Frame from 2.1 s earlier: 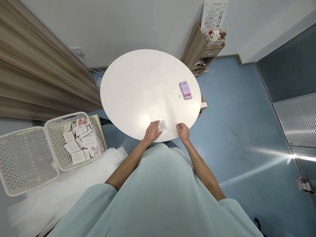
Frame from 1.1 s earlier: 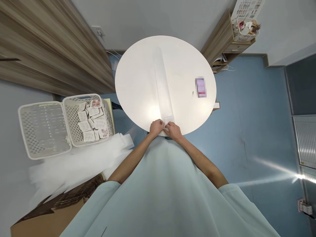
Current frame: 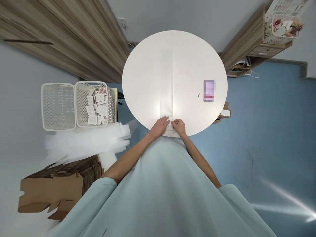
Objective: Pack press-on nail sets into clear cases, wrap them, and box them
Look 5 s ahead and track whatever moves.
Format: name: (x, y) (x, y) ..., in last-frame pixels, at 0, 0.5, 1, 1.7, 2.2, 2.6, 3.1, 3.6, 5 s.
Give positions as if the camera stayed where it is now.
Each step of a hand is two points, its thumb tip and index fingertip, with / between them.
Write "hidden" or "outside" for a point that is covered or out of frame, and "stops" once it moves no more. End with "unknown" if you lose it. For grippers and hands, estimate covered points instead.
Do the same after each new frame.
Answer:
white foam wrapping strip: (167, 90) (167, 88) (165, 87) (165, 84) (165, 86) (165, 93) (165, 90) (165, 91) (165, 97)
left hand: (166, 126)/(171, 121) (165, 128)/(171, 119) (166, 124)/(168, 116) (161, 112)/(158, 106) (166, 116)/(168, 107) (165, 124)/(165, 115) (161, 112)/(160, 113) (162, 112)/(166, 107) (161, 113)/(164, 107)
right hand: (171, 121)/(173, 122) (175, 120)/(174, 120) (173, 120)/(171, 116) (171, 110)/(172, 109) (170, 115)/(166, 107) (167, 124)/(167, 117) (170, 110)/(170, 110) (167, 115)/(164, 108) (166, 116)/(165, 108)

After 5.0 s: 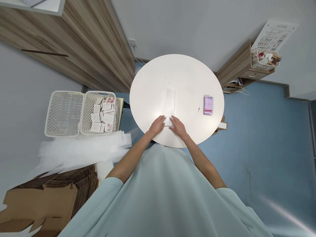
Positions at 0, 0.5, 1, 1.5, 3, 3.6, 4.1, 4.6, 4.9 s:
white foam wrapping strip: (169, 109) (169, 118) (169, 116) (169, 120) (166, 126) (175, 122) (164, 123) (150, 125) (150, 125)
left hand: (164, 124)/(168, 118) (166, 133)/(165, 128) (163, 124)/(162, 127) (166, 132)/(168, 125) (162, 126)/(158, 124) (176, 127)/(171, 121) (163, 126)/(159, 121) (148, 129)/(145, 124) (148, 130)/(146, 123)
right hand: (169, 126)/(168, 118) (171, 134)/(170, 128) (173, 122)/(174, 121) (171, 131)/(170, 124) (166, 131)/(169, 125) (182, 123)/(180, 121) (167, 129)/(165, 123) (153, 133)/(152, 126) (152, 133)/(153, 126)

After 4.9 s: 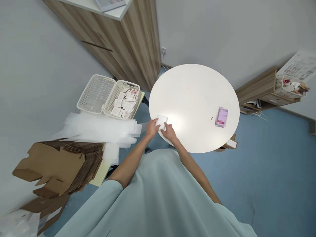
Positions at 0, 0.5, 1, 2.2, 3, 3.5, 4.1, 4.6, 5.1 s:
brown cardboard mailer box: (49, 169) (49, 169) (49, 169) outside (175, 125) (192, 122) stops
left hand: (159, 125)/(158, 119) (108, 148)/(109, 140) (77, 173)/(81, 169) outside (172, 140)/(181, 139) (187, 139)/(194, 136) (179, 135)/(183, 130) (177, 130)/(180, 130) (179, 128)/(182, 120)
right hand: (162, 129)/(164, 123) (133, 143)/(136, 138) (85, 167)/(86, 162) (65, 165)/(67, 159) (194, 135)/(193, 136) (208, 137)/(206, 137) (199, 124)/(205, 116) (191, 137)/(199, 120) (192, 137)/(199, 122)

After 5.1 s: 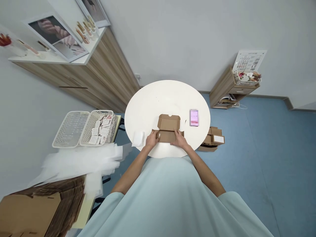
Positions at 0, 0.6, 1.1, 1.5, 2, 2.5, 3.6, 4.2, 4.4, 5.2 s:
white foam wrapping strip: (138, 138) (138, 138) (138, 138) (138, 138) (138, 138) (138, 138) (140, 135) (140, 137) (143, 136) (170, 135)
left hand: (157, 139)/(158, 131) (153, 137)/(151, 134) (156, 137)/(156, 137) (159, 136)/(159, 135) (158, 136)/(160, 136) (159, 136)/(160, 136) (143, 138)/(137, 135) (143, 140)/(135, 137) (142, 138)/(139, 135) (168, 134)/(164, 127)
right hand: (170, 144)/(174, 128) (170, 143)/(174, 128) (170, 144)/(174, 128) (171, 145)/(174, 127) (182, 136)/(185, 132) (178, 136)/(179, 138) (180, 137)/(182, 141) (181, 137)/(181, 140) (180, 136)/(180, 138) (175, 134)/(176, 130)

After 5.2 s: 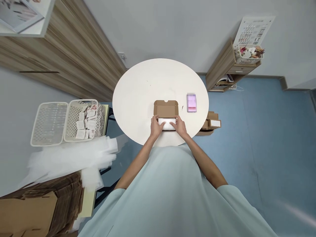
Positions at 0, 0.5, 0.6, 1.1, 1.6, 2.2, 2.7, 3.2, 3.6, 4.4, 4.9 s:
brown cardboard mailer box: (166, 116) (166, 116) (167, 115) (166, 115) (166, 113) (167, 120) (167, 121) (166, 123) (167, 126) (167, 124) (170, 131)
left hand: (164, 122)/(159, 115) (163, 126)/(164, 121) (163, 126)/(164, 120) (158, 116)/(155, 109) (158, 110)/(153, 103) (159, 120)/(159, 112) (158, 124)/(158, 114) (156, 131)/(158, 125) (157, 135)/(159, 129) (159, 132)/(158, 126) (160, 131)/(159, 129)
right hand: (171, 122)/(173, 118) (171, 126)/(170, 121) (170, 126)/(169, 122) (175, 114)/(178, 110) (175, 110)/(179, 104) (176, 122)/(176, 112) (175, 125)/(175, 115) (178, 131)/(177, 127) (174, 135)/(175, 131) (177, 131)/(176, 126) (181, 130)/(180, 129)

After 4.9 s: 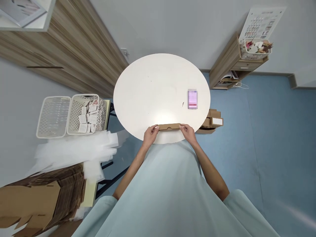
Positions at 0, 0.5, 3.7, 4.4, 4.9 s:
brown cardboard mailer box: (169, 127) (170, 126) (208, 116) stops
left hand: (158, 127)/(158, 125) (161, 129)/(159, 124) (205, 124)/(204, 123) (219, 120)/(220, 120) (200, 115)/(200, 118)
right hand: (180, 126)/(179, 125) (180, 127)/(179, 122) (210, 125)/(208, 125) (220, 118)/(220, 120) (199, 117)/(198, 119)

